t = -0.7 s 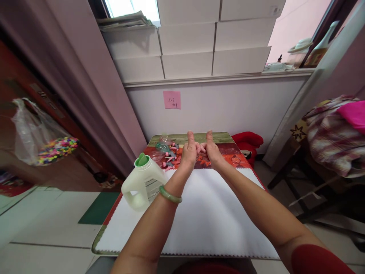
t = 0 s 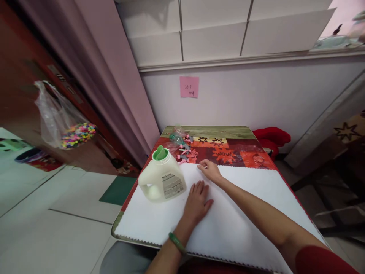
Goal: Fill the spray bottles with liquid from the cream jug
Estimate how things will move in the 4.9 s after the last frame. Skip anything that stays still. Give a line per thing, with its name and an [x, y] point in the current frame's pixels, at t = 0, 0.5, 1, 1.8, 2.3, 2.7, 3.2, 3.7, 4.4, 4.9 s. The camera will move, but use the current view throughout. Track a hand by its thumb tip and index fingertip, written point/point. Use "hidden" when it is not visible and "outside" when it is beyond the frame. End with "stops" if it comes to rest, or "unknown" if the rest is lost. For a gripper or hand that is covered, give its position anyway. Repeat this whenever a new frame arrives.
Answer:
translucent pink spray bottle body: [172, 151] hidden hidden [178, 152] [211, 192] [208, 192] [203, 190] [210, 188] stops
pink and grey trigger spray head: [184, 158] [184, 158] [189, 158] [192, 155] [222, 180] [209, 176] [202, 170] [222, 165] [224, 172] [220, 173]
left hand: [211, 202]/[209, 187] [210, 202]/[208, 187] [210, 202]/[208, 188] [209, 201]/[207, 188] [217, 199]/[200, 179] [216, 196]/[200, 180] [213, 193]/[195, 181] [214, 196]/[195, 176] [213, 194]/[200, 179] [212, 194]/[200, 180]
right hand: [199, 166]/[200, 166] [184, 162]/[185, 160] [188, 161]/[190, 161] [189, 157]/[188, 153] [221, 183]/[211, 170] [228, 181]/[226, 174] [206, 187]/[205, 168] [215, 166]/[210, 170] [211, 170]/[212, 175] [206, 172]/[211, 174]

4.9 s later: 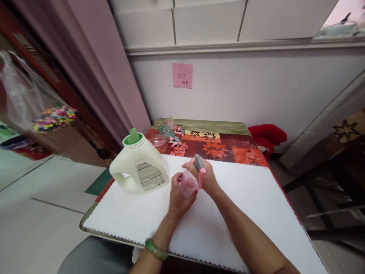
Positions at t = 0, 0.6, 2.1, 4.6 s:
translucent pink spray bottle body: [188, 184] [191, 187] [198, 185] hidden
pink and grey trigger spray head: [200, 165] [202, 166] [238, 154] [237, 159]
left hand: [194, 189]/[181, 174] [197, 192]/[182, 171] [200, 197]/[192, 174] unknown
right hand: [185, 164]/[191, 167] [184, 168]/[191, 169] [221, 144]/[219, 150] [248, 145]/[248, 145]

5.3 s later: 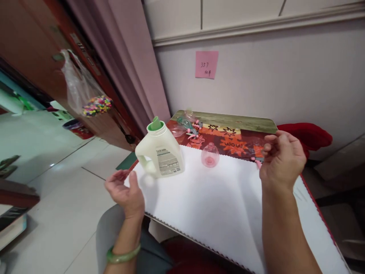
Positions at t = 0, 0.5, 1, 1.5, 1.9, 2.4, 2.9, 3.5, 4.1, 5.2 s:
cream jug with green spout: [161, 152] [161, 152] [159, 156] [171, 155] [168, 153] [154, 160] [150, 164] [152, 159] [154, 156] [151, 156]
left hand: [138, 174]/[123, 175] [144, 162]/[139, 158] unknown
right hand: [280, 136]/[277, 136] [174, 156]/[185, 137] [147, 150]/[159, 133] [169, 154]/[182, 138] [172, 149]/[186, 137] [181, 147]/[183, 136] [183, 151]/[182, 147] [195, 143]/[189, 145] stops

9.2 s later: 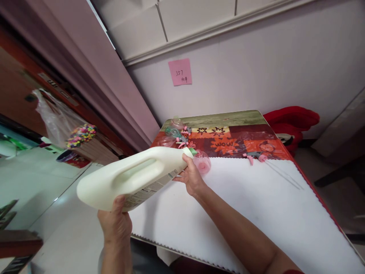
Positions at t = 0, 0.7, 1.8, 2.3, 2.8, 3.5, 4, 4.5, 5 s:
left hand: [124, 190]/[114, 182] [124, 190]/[111, 181] [123, 191]/[112, 185] [123, 192]/[112, 185] [124, 193]/[111, 186] [122, 193]/[111, 185] [122, 192]/[109, 184] stops

